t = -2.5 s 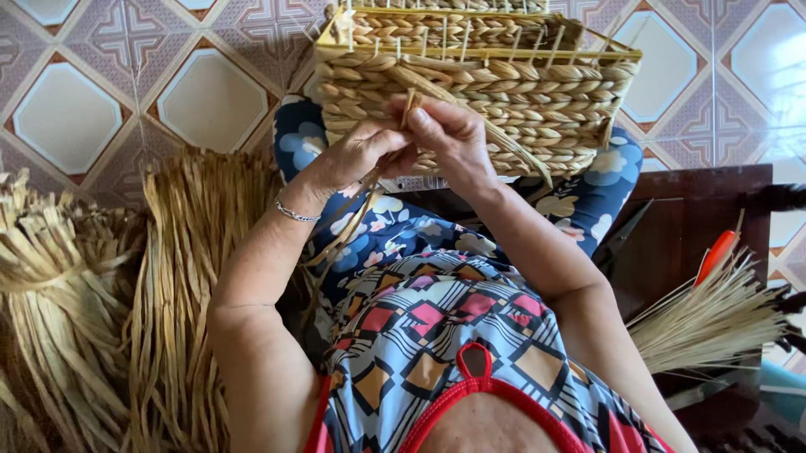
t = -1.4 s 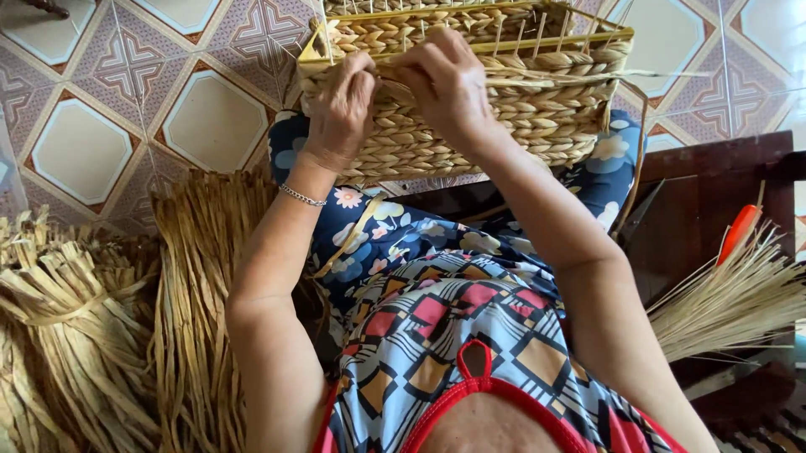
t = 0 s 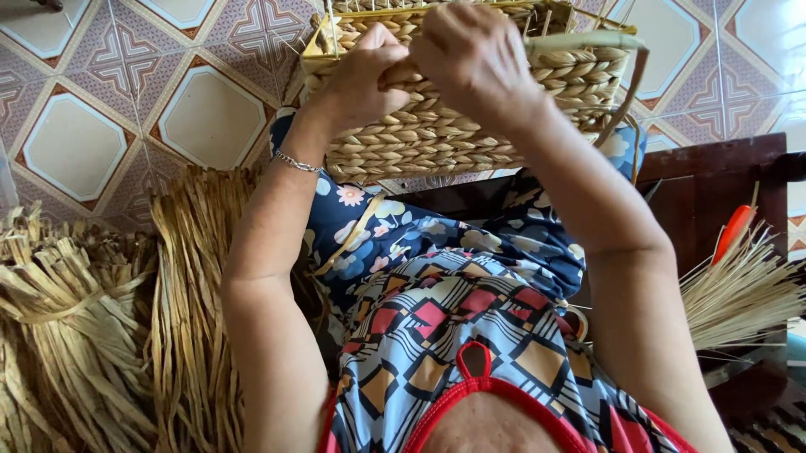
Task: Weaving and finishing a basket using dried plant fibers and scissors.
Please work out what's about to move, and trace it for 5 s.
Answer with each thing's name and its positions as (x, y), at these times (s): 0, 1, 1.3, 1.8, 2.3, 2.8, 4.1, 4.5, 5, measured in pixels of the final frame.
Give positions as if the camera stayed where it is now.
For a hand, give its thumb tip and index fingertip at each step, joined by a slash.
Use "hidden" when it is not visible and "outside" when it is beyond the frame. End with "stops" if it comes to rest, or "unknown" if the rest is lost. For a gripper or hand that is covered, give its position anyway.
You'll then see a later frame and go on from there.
dried fiber strand: (604, 42) (605, 86) (608, 57) (615, 67) (584, 118) (580, 119) (489, 125) (496, 124) (510, 132)
dried fiber strand: (474, 131) (474, 131) (474, 131) (474, 122) hidden hidden (571, 124) (491, 82) (551, 78)
left hand: (398, 88)/(406, 74) (402, 71)/(412, 65) (431, 79)/(400, 80) (390, 74)/(399, 76) (405, 33)/outside (411, 55)/(421, 54) (416, 64)/(425, 68) (423, 41)/(432, 13) (427, 48)/(436, 50)
right hand: (415, 45)/(428, 45) (434, 62)/(445, 74) (448, 37)/(453, 34) (424, 53)/(459, 46) (451, 73)/(465, 64) (456, 81)/(433, 62) (443, 57)/(465, 57) (515, 82)/(523, 83) (623, 74)/(660, 66)

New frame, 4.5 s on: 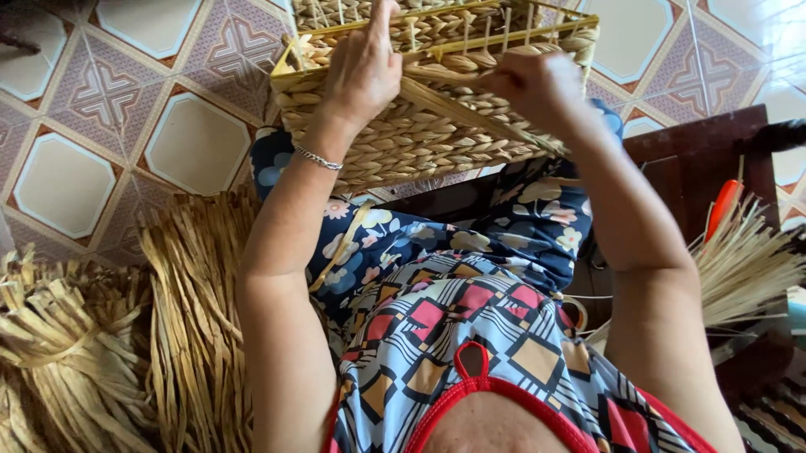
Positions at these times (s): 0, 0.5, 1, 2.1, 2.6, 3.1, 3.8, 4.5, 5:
dried fiber strand: (472, 118) (491, 125) (590, 107) (612, 78) (629, 64) (592, 21) (576, 132) (453, 61) (618, 60)
dried fiber strand: (460, 78) (517, 67) hidden (499, 149) (482, 123) (509, 189) (477, 184) (472, 145) (466, 122)
left hand: (390, 45)/(394, 16) (395, 51)/(404, 52) (399, 49)/(407, 50) (392, 68)/(409, 65) (418, 37)/(415, 41) (411, 45)/(408, 45) (407, 33)/(403, 36) (408, 38)/(401, 36) (412, 56)/(406, 53)
right hand: (485, 75)/(494, 75) (593, 53)/(629, 41) (463, 84)/(476, 86) (437, 55)/(464, 40) (472, 51)/(492, 41) (430, 63)/(436, 57) (434, 70)/(433, 73) (462, 69)/(475, 58) (462, 133)/(481, 87)

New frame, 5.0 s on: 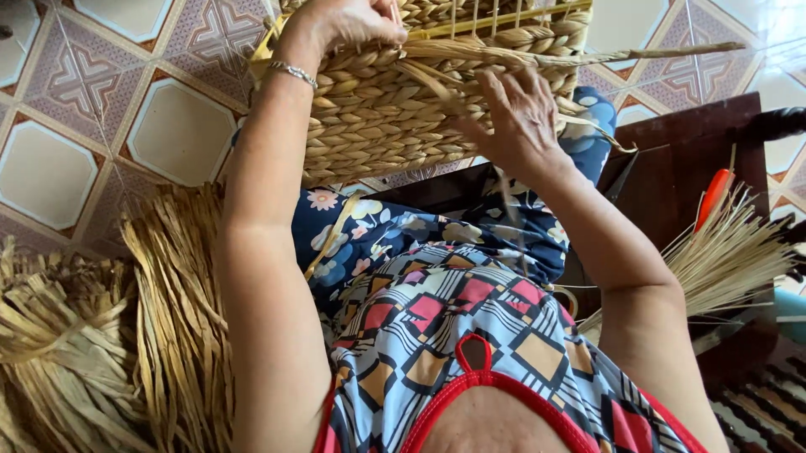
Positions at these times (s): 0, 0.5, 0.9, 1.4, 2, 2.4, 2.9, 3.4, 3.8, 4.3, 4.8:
woven basket with yellow frame: (426, 86) (427, 88) (429, 82) (438, 73) (436, 72) (433, 68) (434, 70) (438, 70) (442, 68) (433, 73) (433, 77)
dried fiber strand: (460, 111) (506, 79) (512, 8) (429, 5) (426, 47) (403, 52) (359, 14) (382, 4) outside outside (466, 7)
left hand: (405, 42)/(399, 38) (409, 44)/(409, 35) (407, 50)/(405, 46) (397, 20)/(409, 9) (405, 36)/(420, 29) outside/(359, 8) outside/(339, 1) unknown
right hand: (456, 121)/(475, 75) (571, 65)/(572, 66) (483, 38)/(477, 38) (417, 75)/(417, 49) (418, 62)/(418, 41) (434, 68)/(435, 39) (421, 72)/(402, 45) (418, 71)/(411, 38) (422, 71)/(415, 40) (430, 84)/(430, 62) (462, 97)/(463, 79)

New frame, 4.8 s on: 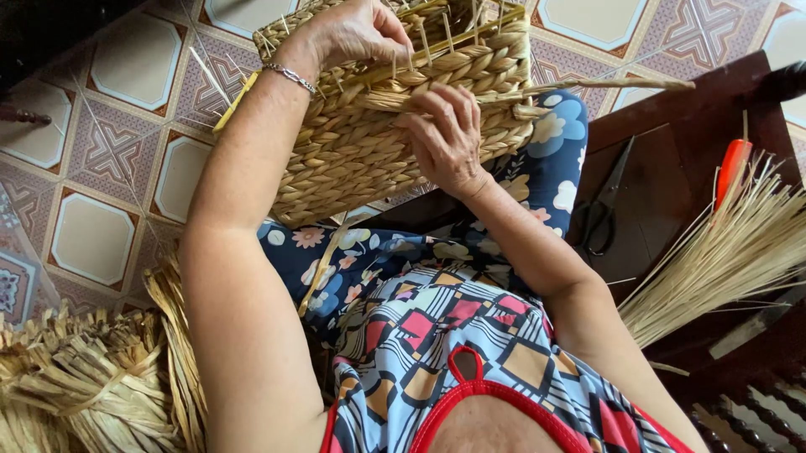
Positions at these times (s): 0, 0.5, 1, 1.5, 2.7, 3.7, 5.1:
woven basket with yellow frame: (384, 116) (375, 115) (379, 108) (381, 125) (393, 111) (406, 105) (442, 81)
dried fiber strand: (413, 44) (414, 68) (401, 48) (359, 90) (434, 88) (463, 69) (545, 31)
left hand: (407, 59)/(407, 52) (399, 83)/(408, 60) (377, 55)/(376, 54) (332, 103)/(294, 64) (329, 98)/(322, 94) (305, 97)/(302, 85) (198, 286)/(198, 290)
right hand: (410, 131)/(405, 116) (416, 131)/(411, 114) (416, 114)/(418, 96) (367, 85)/(372, 75) (488, 79)/(500, 79) (522, 64)/(523, 73) (615, 45)/(603, 55)

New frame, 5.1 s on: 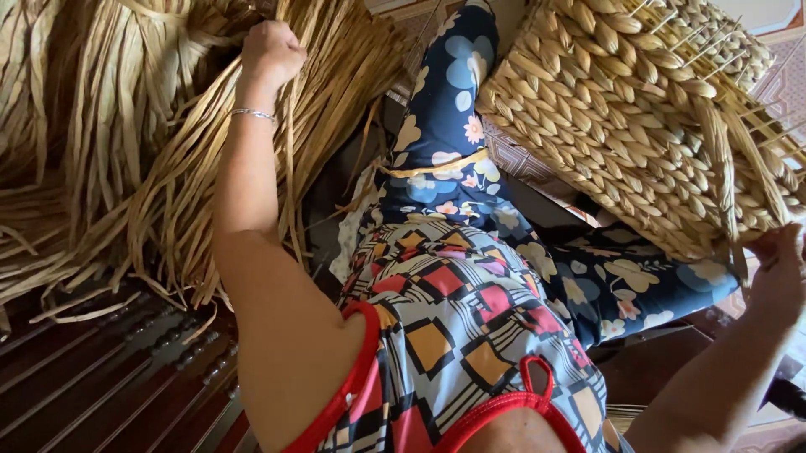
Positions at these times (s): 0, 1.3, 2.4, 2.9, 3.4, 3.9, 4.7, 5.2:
woven basket with yellow frame: (642, 120) (576, 92) (569, 81) (570, 83) (570, 78) (567, 77) (563, 74) (573, 73)
dried fiber strand: (762, 176) (785, 169) hidden hidden hidden hidden hidden hidden
long dried fiber strand: (285, 88) (759, 227) (742, 116) outside outside outside outside outside
left hand: (297, 55)/(294, 58) (705, 100)/(705, 105) (709, 65)/(743, 65) (741, 99)/(745, 82) (733, 69)/(734, 79) (747, 64)/(755, 64) (750, 74)/(729, 84) (731, 83)/(758, 91)
right hand: (794, 242)/(775, 238) outside (757, 149)/(762, 154) (801, 113)/outside (762, 121)/(785, 138) (781, 199)/(805, 209) (774, 211)/outside (781, 179)/outside

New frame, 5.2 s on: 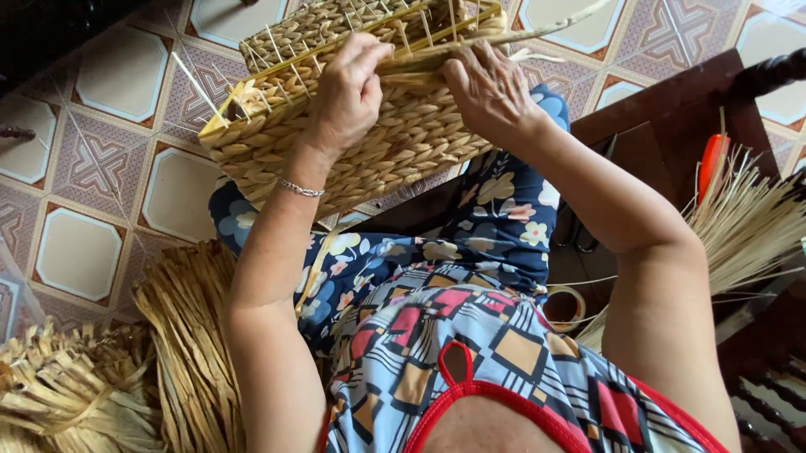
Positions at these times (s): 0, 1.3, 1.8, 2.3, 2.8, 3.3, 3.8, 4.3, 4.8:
long dried fiber strand: (497, 39) (414, 70) (437, 71) (460, 72) (449, 81) (541, 22) (554, 17) (558, 32) (556, 26)
left hand: (370, 66)/(386, 53) (377, 61)/(378, 24) (374, 66)/(379, 66) (384, 37)/(387, 19) (395, 47)/(399, 56) (404, 77)/(406, 68) (383, 65)/(395, 65) (395, 33)/(399, 26) (411, 71)/(424, 38)
right hand: (453, 77)/(450, 64) (380, 27)/(396, 24) (396, 56)/(423, 35) (497, 50)/(532, 39) (485, 57)/(487, 55) (426, 35)/(435, 30) (419, 43)/(455, 20) (446, 58)/(465, 35) (449, 47)/(457, 48)

